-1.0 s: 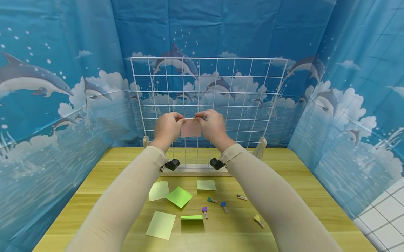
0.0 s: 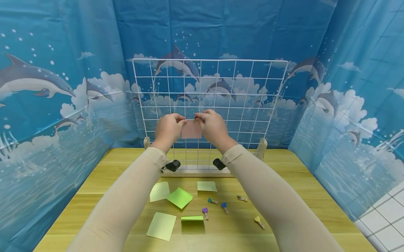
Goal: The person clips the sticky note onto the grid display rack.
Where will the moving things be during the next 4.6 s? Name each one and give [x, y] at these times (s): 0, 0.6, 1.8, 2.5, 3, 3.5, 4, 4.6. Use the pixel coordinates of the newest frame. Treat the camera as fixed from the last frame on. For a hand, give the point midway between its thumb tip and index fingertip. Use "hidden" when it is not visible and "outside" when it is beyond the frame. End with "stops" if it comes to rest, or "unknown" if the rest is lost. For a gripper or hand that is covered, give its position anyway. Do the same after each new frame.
left hand: [193, 120] [193, 120] [193, 120] [192, 119] [189, 122] [184, 136] [176, 147] [167, 154]
right hand: [201, 117] [201, 116] [201, 115] [202, 115] [205, 115] [216, 121] [227, 131] [237, 146]

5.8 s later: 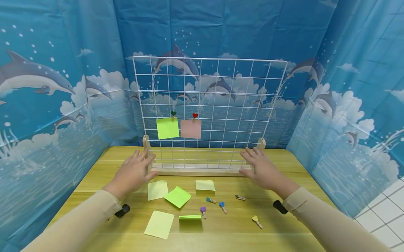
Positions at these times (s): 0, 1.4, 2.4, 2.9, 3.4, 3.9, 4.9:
left hand: [163, 164] [165, 179] [165, 189] [165, 190] [165, 192] [165, 192] [166, 181]
right hand: [246, 161] [246, 180] [244, 192] [245, 196] stops

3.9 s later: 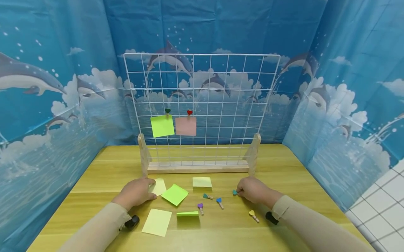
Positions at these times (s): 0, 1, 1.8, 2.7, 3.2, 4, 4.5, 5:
pale yellow sticky note: [158, 187] [159, 184] [165, 176] [198, 148] [206, 136] [211, 129] stops
left hand: [162, 191] [163, 179] [169, 169] [201, 138] [208, 124] [213, 116] stops

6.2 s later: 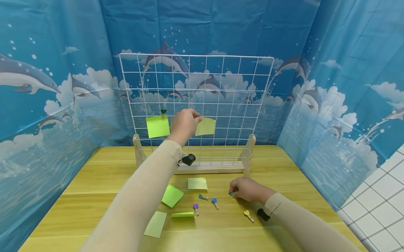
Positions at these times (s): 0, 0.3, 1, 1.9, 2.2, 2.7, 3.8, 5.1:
teal heart clip: [232, 193] [231, 192] [225, 154] [213, 120] [211, 118] stops
right hand: [237, 196] [237, 194] [230, 153] [218, 121] [217, 117] [216, 116] [215, 114] [214, 112]

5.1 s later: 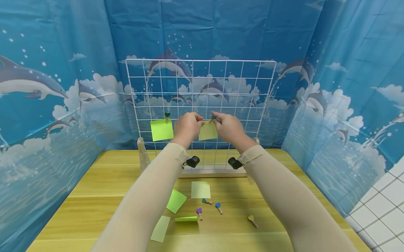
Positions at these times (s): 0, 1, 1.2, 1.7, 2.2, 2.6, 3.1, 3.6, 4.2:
left hand: [211, 121] [211, 121] [211, 121] [211, 121] [211, 124] [210, 122] [205, 135] [195, 151] [186, 165]
right hand: [217, 115] [218, 117] [220, 117] [228, 127] [231, 132] [234, 136] [238, 144] [242, 155] [243, 164]

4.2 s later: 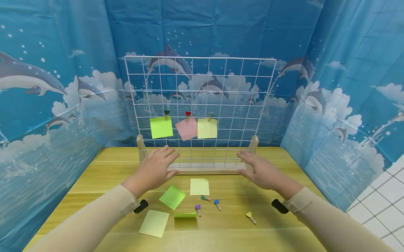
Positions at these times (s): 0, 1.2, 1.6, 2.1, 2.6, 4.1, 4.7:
left hand: [186, 163] [182, 181] [180, 187] [177, 190] [178, 190] [181, 192] [180, 194]
right hand: [242, 162] [246, 182] [247, 196] [249, 210] [252, 216] stops

